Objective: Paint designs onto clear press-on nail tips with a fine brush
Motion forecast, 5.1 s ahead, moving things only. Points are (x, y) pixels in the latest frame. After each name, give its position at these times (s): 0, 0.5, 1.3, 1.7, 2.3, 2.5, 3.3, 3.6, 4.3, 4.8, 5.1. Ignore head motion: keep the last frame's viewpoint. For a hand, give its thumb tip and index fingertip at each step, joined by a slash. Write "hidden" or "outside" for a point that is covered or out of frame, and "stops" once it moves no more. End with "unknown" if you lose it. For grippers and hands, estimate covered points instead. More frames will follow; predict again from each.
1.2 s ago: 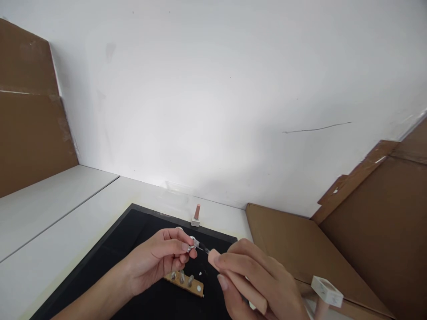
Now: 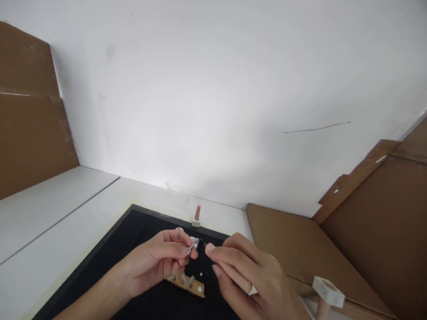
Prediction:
clear nail tip on a metal holder: (193, 245) (191, 245) (194, 254) (198, 262) (199, 269) (198, 271) (193, 259) (194, 258) (192, 260) stops
pink-handled nail polish brush: (228, 267) (233, 264) (242, 297) (231, 297) (230, 285) (229, 281) (239, 282) (236, 284) (227, 281) stops
left hand: (194, 252)/(191, 247) (193, 255)/(190, 246) (194, 253)/(190, 246) (197, 260)/(195, 254) (197, 268)/(198, 263) (195, 270)/(198, 266) (193, 256)/(193, 259) (192, 252)/(193, 261) (192, 246)/(190, 263) stops
right hand: (223, 261)/(209, 264) (226, 259)/(212, 253) (235, 284)/(216, 303) (236, 295)/(209, 306) (232, 281)/(210, 289) (230, 279)/(208, 287) (230, 268)/(219, 271) (227, 274)/(214, 270) (222, 270)/(208, 273) (221, 274)/(206, 275) (222, 274)/(206, 277)

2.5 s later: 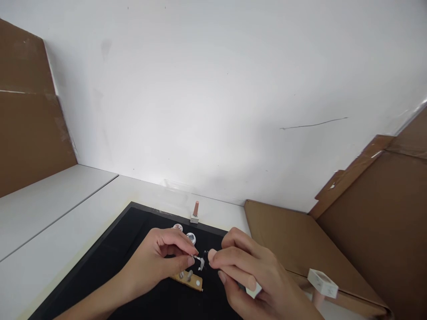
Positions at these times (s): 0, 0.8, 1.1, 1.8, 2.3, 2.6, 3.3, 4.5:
clear nail tip on a metal holder: (200, 260) (195, 249) (195, 248) (193, 249) (191, 252) (191, 251) stops
pink-handled nail polish brush: (230, 268) (240, 268) (238, 269) (229, 267) (229, 269) (229, 268) (229, 274) (237, 269)
left hand: (197, 259)/(199, 255) (195, 246)/(195, 249) (194, 242)/(195, 251) (194, 236)/(192, 253) (193, 235)/(193, 250) (194, 234)/(193, 252) (193, 232)/(191, 252) (189, 232)/(189, 253)
right hand: (232, 266)/(210, 274) (231, 256)/(221, 258) (228, 261)/(216, 257) (224, 258)/(211, 260) (223, 261)/(209, 262) (224, 261)/(208, 264) (229, 268)/(209, 280) (234, 263)/(208, 249)

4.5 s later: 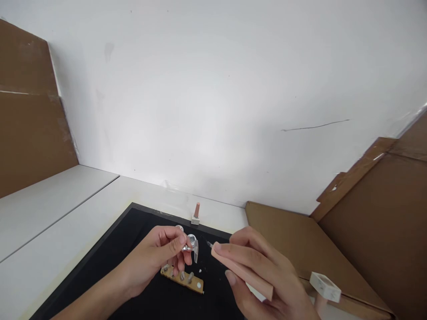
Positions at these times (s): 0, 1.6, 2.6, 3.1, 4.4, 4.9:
clear nail tip on a metal holder: (193, 249) (192, 246) (191, 241) (194, 247) (194, 242) (196, 239)
pink-handled nail polish brush: (240, 269) (230, 278) hidden (231, 276) (229, 286) (229, 289)
left hand: (192, 232)/(191, 253) (193, 230)/(192, 246) (192, 227)/(190, 243) (194, 230)/(193, 246) (195, 226)/(193, 241) (195, 225)/(194, 239)
right hand: (236, 264)/(211, 250) (241, 279)/(201, 274) unknown

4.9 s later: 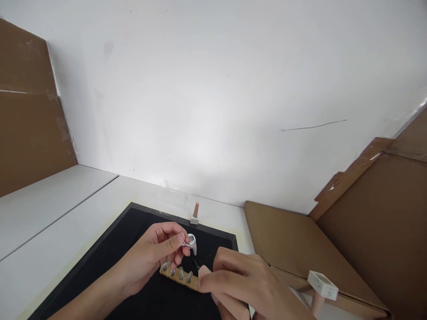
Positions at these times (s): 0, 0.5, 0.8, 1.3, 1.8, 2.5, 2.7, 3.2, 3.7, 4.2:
clear nail tip on a metal holder: (191, 245) (188, 240) (186, 240) (187, 247) (191, 254) (192, 256) (192, 256) (193, 264) (194, 269) (194, 273)
pink-handled nail polish brush: (222, 294) (238, 293) (233, 289) (225, 283) (224, 279) (224, 278) (223, 277) (222, 274) stops
left hand: (190, 232)/(189, 245) (191, 245)/(186, 241) (191, 247)/(185, 241) (189, 250)/(185, 249) (192, 255)/(189, 256) (195, 259)/(192, 259) (195, 262)/(193, 262) (195, 266)/(193, 266) (196, 271)/(193, 270) (195, 273)/(195, 274)
right hand: (227, 286)/(202, 298) (226, 285)/(214, 301) (228, 277)/(209, 271) (223, 274)/(211, 285) (227, 272)/(204, 275) (224, 272)/(205, 277) (226, 271)/(210, 285) (225, 272)/(204, 276) (221, 269)/(203, 269) (221, 267)/(205, 269)

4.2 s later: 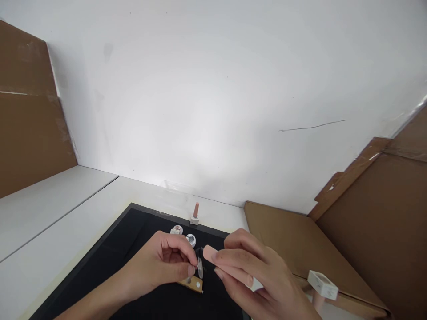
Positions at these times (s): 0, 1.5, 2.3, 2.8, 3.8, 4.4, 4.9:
clear nail tip on a metal holder: (199, 268) (200, 259) (201, 271) (199, 264) (197, 244) (198, 245) (197, 253)
pink-handled nail polish brush: (227, 265) (228, 270) (228, 266) (229, 270) (229, 283) (229, 285) (229, 271)
left hand: (200, 268)/(199, 269) (201, 261)/(199, 263) (200, 275)/(200, 276) (199, 267)/(198, 267) (195, 248)/(195, 250) (197, 246)/(195, 247) (196, 253)/(196, 254)
right hand: (225, 261)/(210, 262) (228, 265)/(209, 269) (226, 264)/(211, 264) (229, 264)/(210, 265) (224, 272)/(215, 283) (224, 274)/(215, 286) (223, 265)/(210, 266)

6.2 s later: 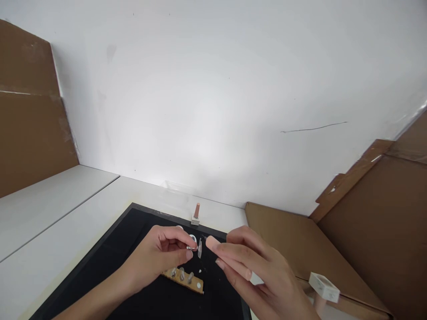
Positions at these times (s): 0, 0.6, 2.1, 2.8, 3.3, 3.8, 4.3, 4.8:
clear nail tip on a metal holder: (197, 249) (191, 241) (192, 235) (191, 237) (193, 241) (193, 244) (193, 240) (191, 237)
pink-handled nail polish brush: (228, 258) (226, 259) (223, 267) (225, 264) (226, 256) (226, 252) (229, 254) (223, 269)
left hand: (198, 252)/(199, 250) (196, 235)/(197, 240) (192, 226)/(194, 234) (192, 226)/(193, 235) (194, 229)/(194, 242) (193, 231)/(195, 246) (193, 229)/(194, 242) (191, 226)/(192, 238)
right hand: (228, 255)/(210, 252) (229, 257)/(205, 255) (223, 263)/(207, 264) (221, 260)/(205, 254) (222, 257)/(206, 250) (221, 252)/(204, 241) (223, 254)/(207, 239) (219, 269)/(204, 264)

